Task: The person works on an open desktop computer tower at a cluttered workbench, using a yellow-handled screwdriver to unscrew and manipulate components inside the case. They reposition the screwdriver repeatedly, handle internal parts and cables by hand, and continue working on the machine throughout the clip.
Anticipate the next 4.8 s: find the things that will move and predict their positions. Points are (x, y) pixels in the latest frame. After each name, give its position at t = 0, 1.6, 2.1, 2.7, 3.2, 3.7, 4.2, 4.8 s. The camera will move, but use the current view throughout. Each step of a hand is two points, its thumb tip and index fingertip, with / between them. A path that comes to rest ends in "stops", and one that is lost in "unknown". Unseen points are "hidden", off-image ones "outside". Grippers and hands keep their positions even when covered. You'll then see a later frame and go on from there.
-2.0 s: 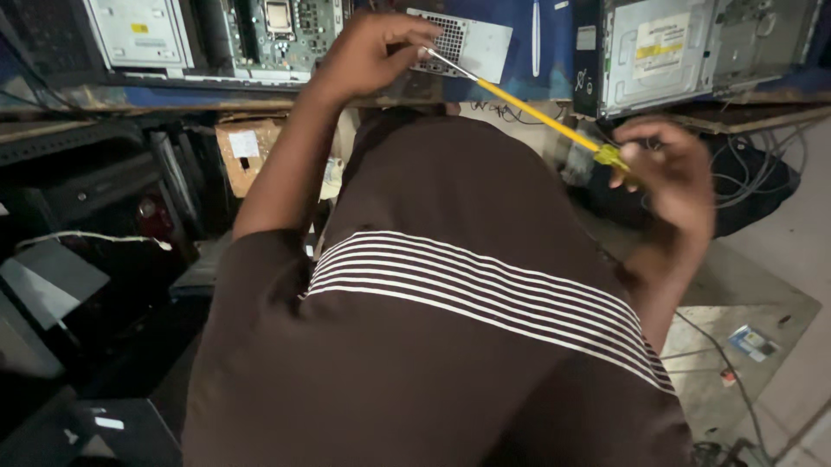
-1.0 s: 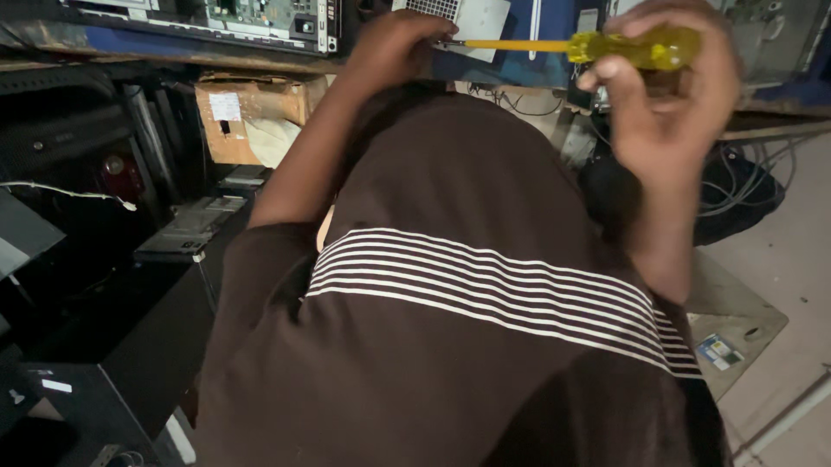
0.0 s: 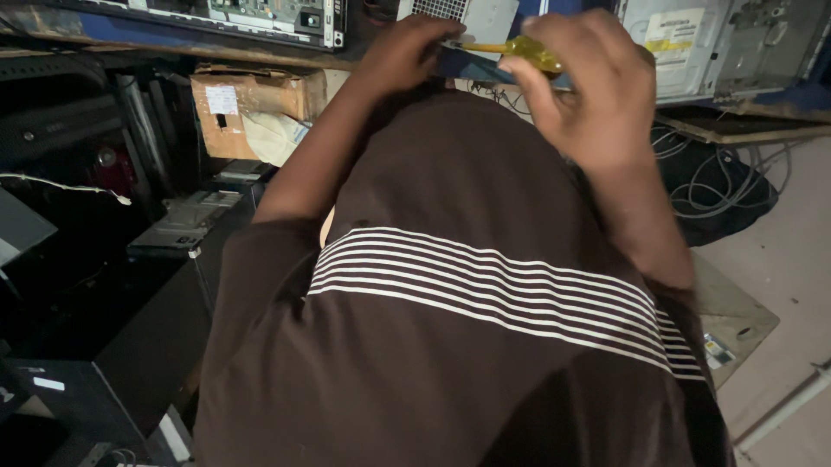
yellow-handled screwdriver: (513, 49) hidden (619, 62) (621, 56) (607, 66) (604, 57) (604, 64) (631, 58)
left hand: (436, 57)/(459, 25) (580, 77)/(585, 65) (586, 70)/(594, 58) (580, 59)/(596, 55) (578, 68)/(584, 67) (573, 61)/(574, 62) (589, 68)/(591, 64) (606, 60)/(612, 50)

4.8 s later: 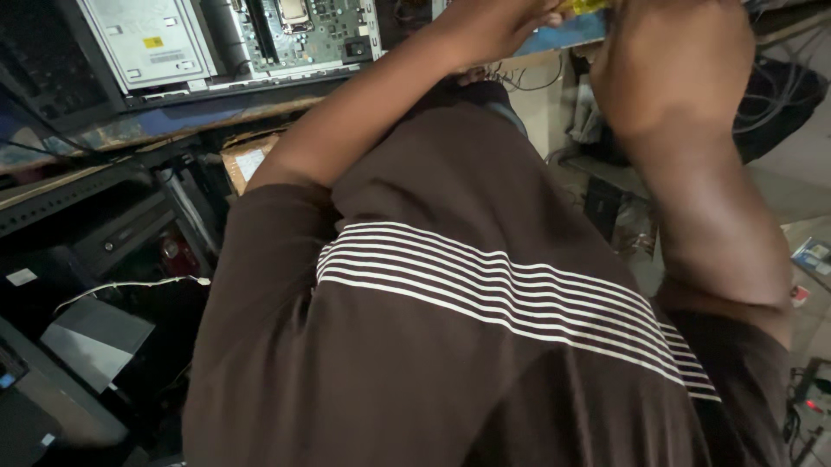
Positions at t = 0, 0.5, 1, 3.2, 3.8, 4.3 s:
yellow-handled screwdriver: (582, 5) hidden hidden (540, 27) (513, 55) (510, 64)
left hand: (558, 18)/(561, 6) (539, 15)/(533, 8) (522, 6)/(532, 10) outside outside outside
right hand: (633, 23)/(635, 23) (615, 5)/(599, 41) outside (540, 106)/(543, 120) (534, 126)/(537, 134) (532, 131)/(539, 139)

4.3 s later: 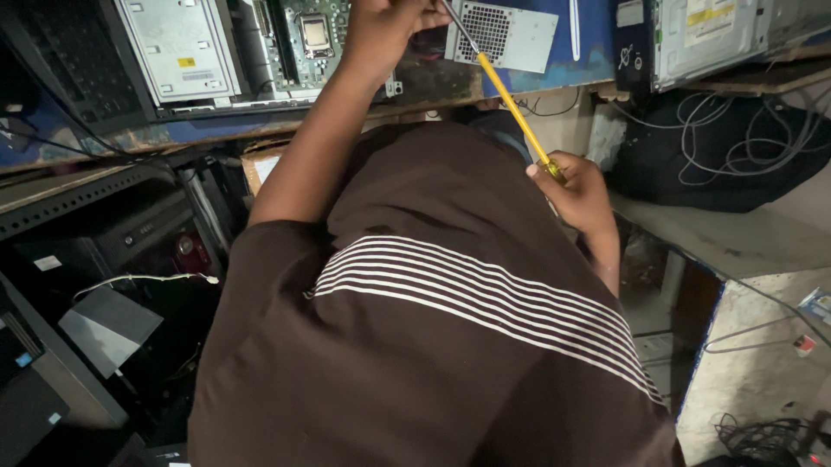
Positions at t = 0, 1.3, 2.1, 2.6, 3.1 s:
yellow-handled screwdriver: (514, 110) (618, 108) (575, 9) (540, 9) hidden
left hand: outside (450, 58)/(456, 50) (451, 29)/(477, 20) (455, 26)/(479, 14) (438, 21)/(446, 12)
right hand: (531, 172)/(538, 179) (727, 141)/(711, 136) (589, 8)/outside (535, 21)/outside (476, 41)/outside

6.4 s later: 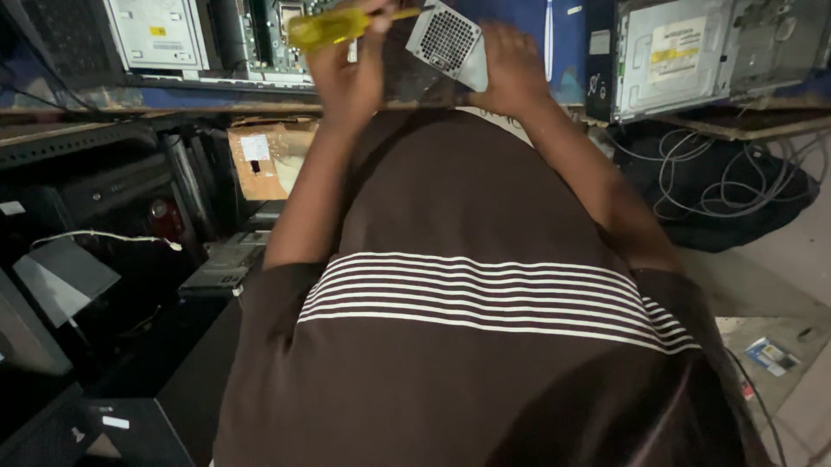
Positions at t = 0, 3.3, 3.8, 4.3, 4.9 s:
yellow-handled screwdriver: (353, 22) (344, 72) (286, 69) (291, 114) (409, 111)
silver power supply unit: (449, 44) hidden hidden hidden outside
open desktop computer case with motherboard: (227, 36) (227, 36) (199, 47) (241, 52) (343, 65)
left hand: (382, 21)/(382, 16) (359, 89)/(355, 90) (308, 98)/(285, 73) (322, 108)/(317, 98) (414, 132)/(413, 111)

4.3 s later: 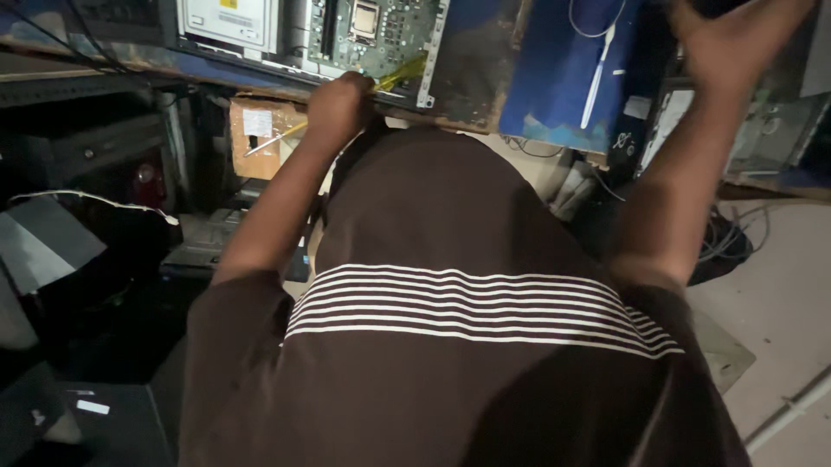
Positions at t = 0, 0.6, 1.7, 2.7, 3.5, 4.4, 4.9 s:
yellow-handled screwdriver: (340, 104) (444, 120) (358, 55) (351, 107) (336, 109) (312, 110) (294, 111)
open desktop computer case with motherboard: (305, 39) (383, 64) (402, 70) stops
black CPU cooler fan: hidden (547, 24) (434, 56) (417, 53) (398, 58) (371, 61) (350, 61)
left hand: (370, 104)/(367, 95) (446, 140)/(447, 121) (363, 62)/(366, 63) (363, 60)/(371, 70) (346, 60)/(357, 72) (320, 61)/(334, 74) (304, 67)/(316, 77)
right hand: (677, 16)/outside (523, 50)/outside (461, 86)/(445, 21) (450, 85)/(427, 9) (434, 80)/(408, 15) (410, 86)/(382, 18) (390, 87)/(362, 20)

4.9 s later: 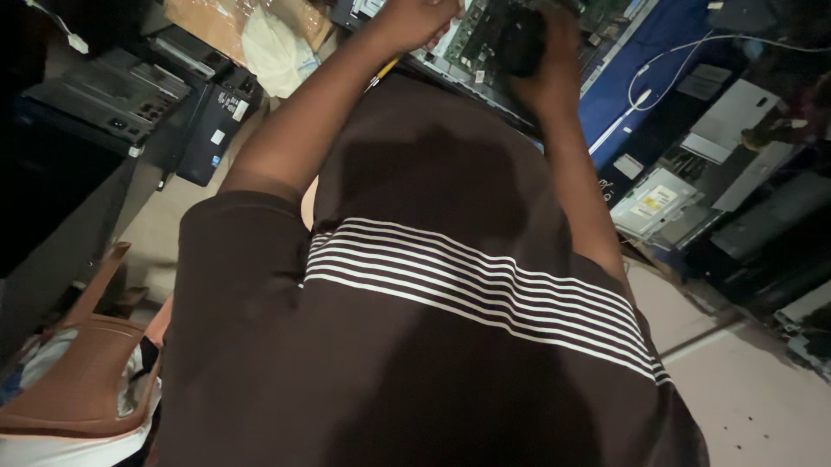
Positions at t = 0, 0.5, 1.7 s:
black CPU cooler fan: (522, 42) (536, 46) (570, 72)
left hand: (456, 6)/(455, 21) (474, 12)/(472, 28) (556, 53)/(555, 62)
right hand: (511, 73)/(542, 7) (520, 76)/(563, 8) (635, 91)/(644, 72)

